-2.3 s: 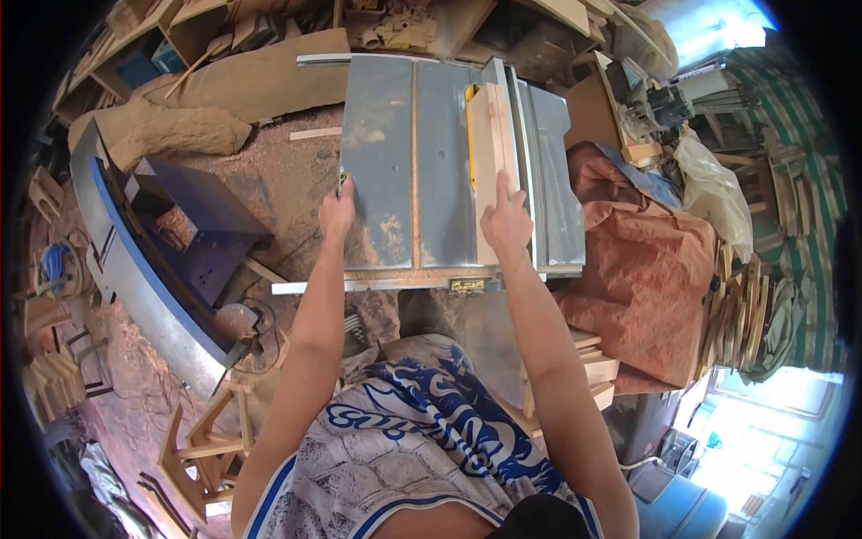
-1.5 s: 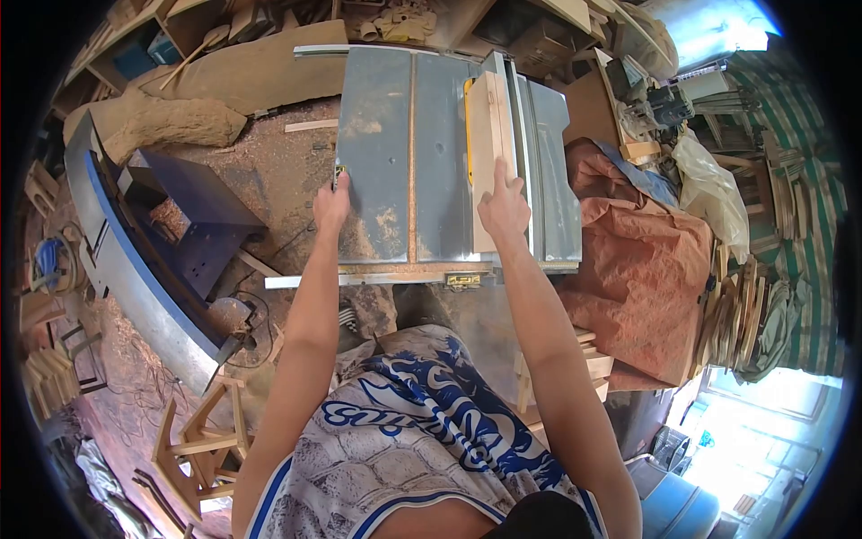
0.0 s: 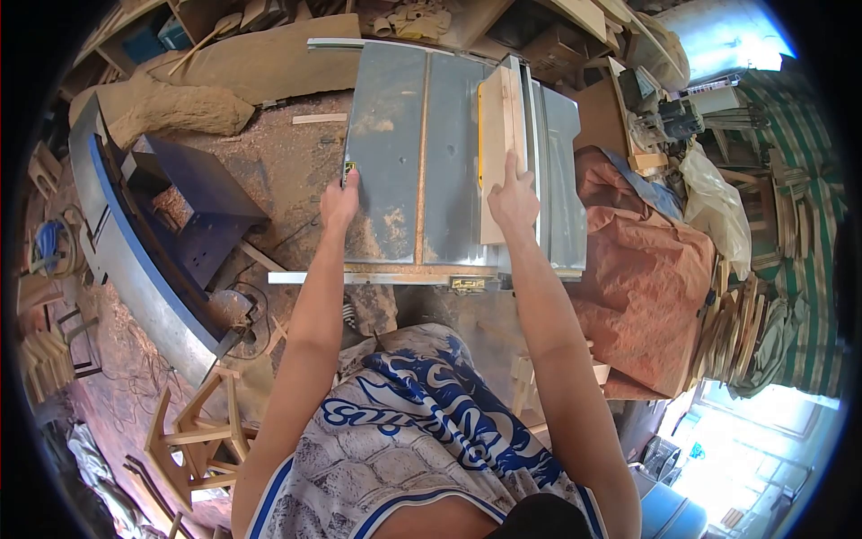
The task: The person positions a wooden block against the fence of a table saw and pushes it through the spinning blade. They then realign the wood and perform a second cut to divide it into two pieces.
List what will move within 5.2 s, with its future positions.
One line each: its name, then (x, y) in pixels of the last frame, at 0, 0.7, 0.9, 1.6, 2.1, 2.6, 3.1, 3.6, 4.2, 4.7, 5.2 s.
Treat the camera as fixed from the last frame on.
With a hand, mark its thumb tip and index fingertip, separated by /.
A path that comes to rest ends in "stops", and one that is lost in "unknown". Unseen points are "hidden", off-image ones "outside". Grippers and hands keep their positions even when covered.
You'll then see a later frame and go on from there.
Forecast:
left hand: (354, 167)/(345, 179) (356, 165)/(345, 177) (358, 166)/(347, 172) (515, 111)/(503, 111) (519, 117)/(510, 112) (512, 114)/(501, 109) (516, 115)/(506, 110) (522, 112)/(510, 104) (518, 111)/(504, 102) (515, 112)/(502, 103) (509, 109)/(495, 99)
right hand: (501, 185)/(514, 150) (504, 183)/(519, 148) (507, 183)/(522, 149) (509, 184)/(527, 149) (524, 196)/(535, 166) (528, 237)/(531, 228) (529, 236)/(532, 232) (525, 214)/(539, 195) (507, 177)/(520, 143) (506, 174)/(512, 145) (506, 174)/(511, 144)

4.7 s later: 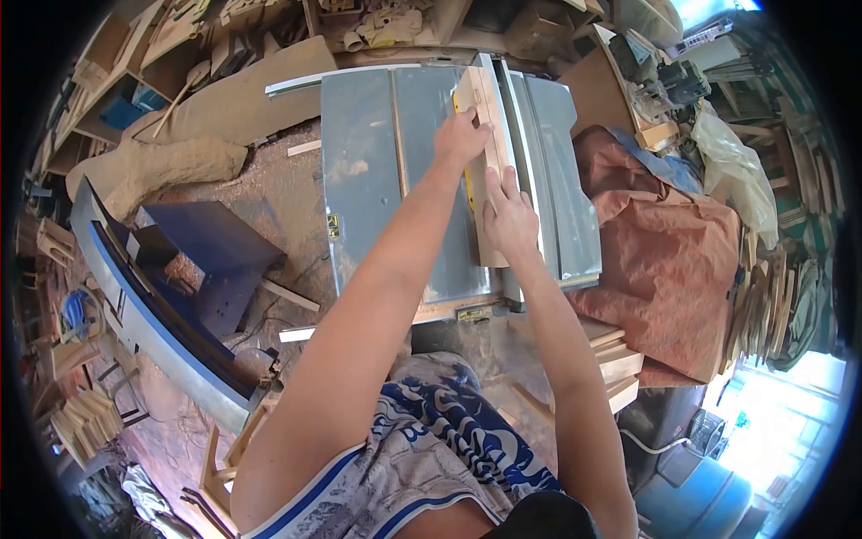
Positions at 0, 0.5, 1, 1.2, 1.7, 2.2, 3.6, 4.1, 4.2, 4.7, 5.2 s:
left hand: (491, 125)/(476, 115) (482, 124)/(467, 113) (337, 207)/(326, 215) (331, 207)/(324, 218) stops

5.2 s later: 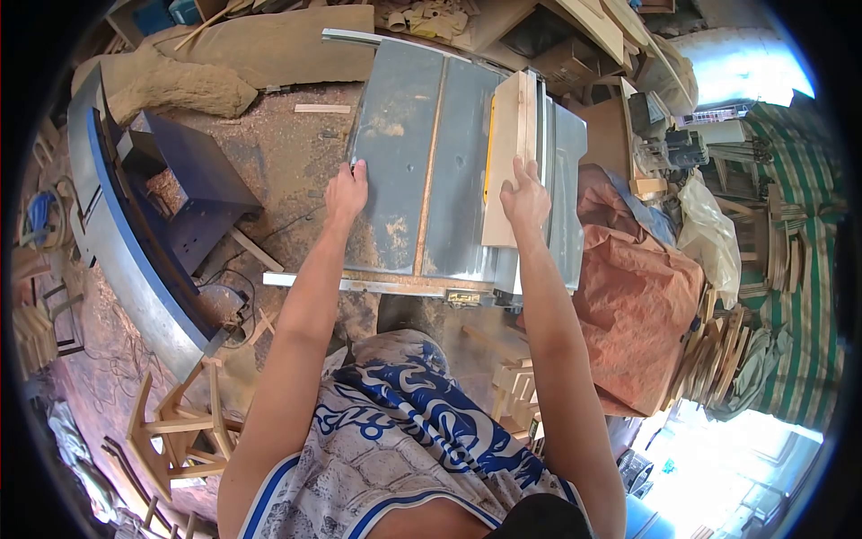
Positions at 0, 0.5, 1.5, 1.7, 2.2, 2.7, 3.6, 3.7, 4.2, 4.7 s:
pale wooden board: (510, 152) (510, 148) (511, 143) (510, 142) (511, 137) (509, 134) (509, 126) (510, 126) (511, 123) (510, 118)
right hand: (512, 182)/(517, 155) (510, 175)/(517, 150) (511, 168)/(516, 143) (511, 167)/(516, 141) (511, 163)/(517, 137) (512, 158)/(516, 133) (511, 149)/(516, 126) (511, 148)/(516, 125) (513, 143)/(516, 121) (512, 139)/(516, 117)

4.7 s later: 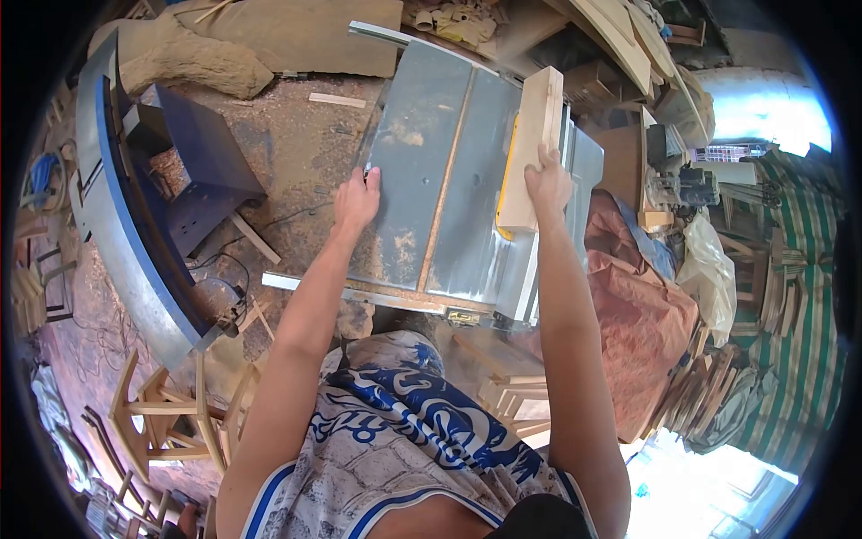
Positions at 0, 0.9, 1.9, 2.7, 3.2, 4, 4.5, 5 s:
pale wooden board: (535, 143) (536, 133) (538, 120) (544, 119) (554, 124) stops
left hand: (375, 167)/(364, 173) (375, 165)/(364, 172) (377, 164)/(366, 173) (367, 293)/(375, 292) (388, 228)/(380, 219) (379, 180)/(361, 199) stops
right hand: (534, 165)/(540, 143) (536, 152)/(542, 131) (538, 139)/(544, 119) (541, 140)/(548, 117) (545, 146)/(555, 118) (543, 141)/(557, 117) (548, 140)/(560, 118) (553, 125)/(560, 114)

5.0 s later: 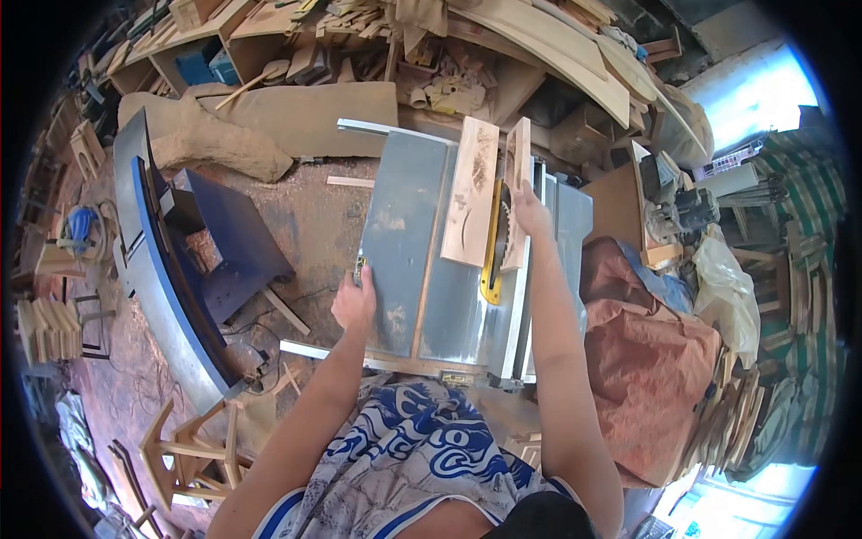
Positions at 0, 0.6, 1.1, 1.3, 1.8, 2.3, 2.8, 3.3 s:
pale wooden board: (519, 190) (518, 193) (545, 208) (572, 234) (560, 313) (479, 329) (421, 332) (416, 344)
pale wooden board with curved saw mark: (471, 191) (471, 191) (471, 191) (471, 191) (471, 194) (402, 300) (402, 300) (389, 308)
left hand: (366, 266)/(353, 276) (366, 265)/(353, 276) (365, 266)/(351, 274) (385, 274)/(364, 263) (481, 269)/(456, 225) (382, 392)/(371, 367) (377, 391)/(379, 384) (407, 394)/(401, 387)
right hand: (515, 191)/(524, 177) (515, 202)/(530, 195) (559, 214)/(565, 210) (590, 266)/(588, 252) (581, 340)/(574, 319) (507, 350)/(496, 328) (446, 369)/(466, 346) (418, 423)/(432, 393)

